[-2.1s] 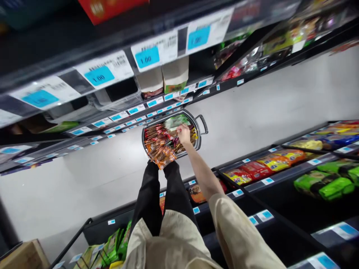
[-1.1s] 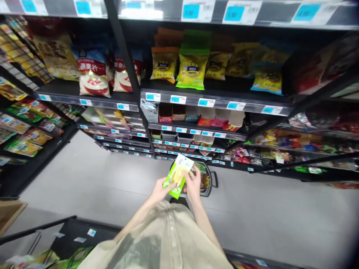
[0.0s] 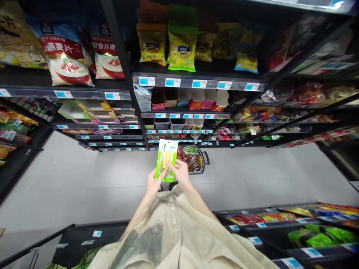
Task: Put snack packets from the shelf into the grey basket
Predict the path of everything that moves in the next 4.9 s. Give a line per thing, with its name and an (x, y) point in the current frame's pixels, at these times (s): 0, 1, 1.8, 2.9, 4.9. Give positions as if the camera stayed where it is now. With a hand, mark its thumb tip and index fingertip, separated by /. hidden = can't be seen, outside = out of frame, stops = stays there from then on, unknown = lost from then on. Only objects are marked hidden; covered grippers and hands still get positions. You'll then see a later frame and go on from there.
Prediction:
green and white snack packet: (167, 160) (165, 162) (169, 163) (212, 176) (228, 147)
left hand: (166, 170)/(166, 167) (162, 173)/(166, 172) (162, 173)/(163, 170) (214, 177)/(209, 179) (217, 168)/(214, 162)
right hand: (166, 165)/(166, 160) (164, 163)/(169, 164) (169, 165)/(173, 166) (218, 176)/(215, 177) (230, 147)/(230, 148)

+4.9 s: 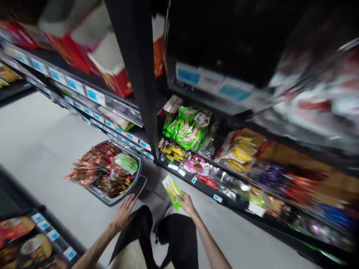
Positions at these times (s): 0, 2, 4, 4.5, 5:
green and white snack packet: (173, 192) (169, 157) (173, 160) stops
green and white snack packet: hidden hidden (140, 164) (160, 176) (161, 174)
left hand: (131, 211)/(138, 197) (140, 194)/(143, 189) (137, 159)/(138, 159) (156, 170)/(162, 172) (156, 172)/(159, 167)
right hand: (176, 193)/(178, 196) (170, 157)/(171, 158) (148, 192)/(146, 185) (163, 175)/(164, 170) (159, 177)/(162, 172)

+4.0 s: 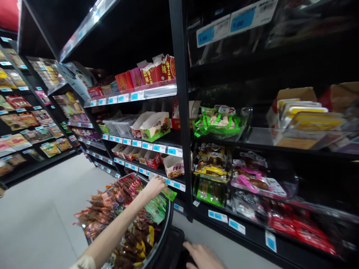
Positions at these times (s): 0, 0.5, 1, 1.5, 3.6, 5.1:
green and white snack packet: (168, 193) (205, 201) (208, 209) (205, 207) (208, 189) (208, 189)
left hand: (164, 188)/(164, 188) (195, 194)/(205, 197) (195, 206)/(196, 201) (197, 209)/(196, 201) (196, 213)/(199, 214) (180, 192)/(182, 190)
right hand: (189, 263)/(183, 246) (209, 200)/(207, 198) (202, 210)/(204, 205) (201, 211)/(204, 210) (204, 266)/(197, 253) (191, 217)/(193, 210)

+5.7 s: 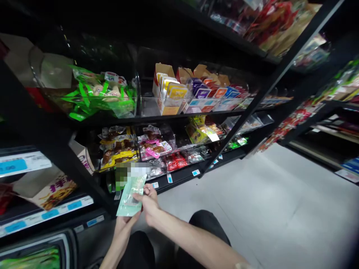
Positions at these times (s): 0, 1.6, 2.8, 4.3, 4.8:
green and white snack packet: (132, 194) (118, 197) (125, 201) (114, 185) (112, 185)
left hand: (140, 209)/(135, 197) (126, 206)/(123, 202) (134, 214)/(126, 198) (146, 231)/(144, 224) unknown
right hand: (134, 195)/(144, 188) (126, 199)/(130, 192) (130, 203)/(132, 197) (122, 188)/(121, 189) outside

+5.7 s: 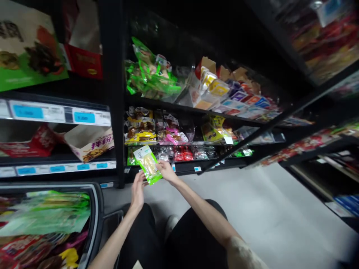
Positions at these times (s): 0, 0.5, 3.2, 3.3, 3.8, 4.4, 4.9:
green and white snack packet: (149, 164) (149, 168) (137, 165) (120, 173) (120, 173) hidden hidden
green and white snack packet: hidden hidden hidden hidden (47, 205) (138, 171) (138, 172)
left hand: (142, 175)/(144, 171) (148, 176)/(145, 171) (141, 181)/(140, 177) (140, 180)/(140, 177) (140, 178)/(137, 180) (128, 171)/(140, 170) (140, 171)/(138, 172)
right hand: (153, 164)/(156, 166) (149, 176)/(149, 171) (140, 164)/(140, 165) (124, 183)/(131, 184) (59, 209)/(64, 210) (143, 175)/(148, 175) (139, 182)/(142, 179)

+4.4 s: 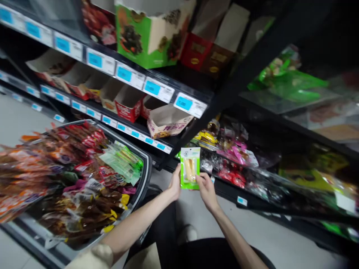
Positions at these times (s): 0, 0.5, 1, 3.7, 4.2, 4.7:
green and white snack packet: (190, 168) (191, 169) (181, 173) (186, 153) stops
green and white snack packet: hidden hidden hidden hidden (131, 161) (195, 175)
left hand: (182, 164)/(189, 168) (193, 170)/(188, 169) (187, 169)/(189, 174) (185, 198)/(184, 196) (183, 198)/(183, 196) (197, 187)/(192, 188)
right hand: (197, 177)/(197, 178) (189, 180)/(190, 178) (181, 194)/(176, 184) (127, 183)/(132, 176) (134, 174)/(130, 175) (197, 189)/(202, 183)

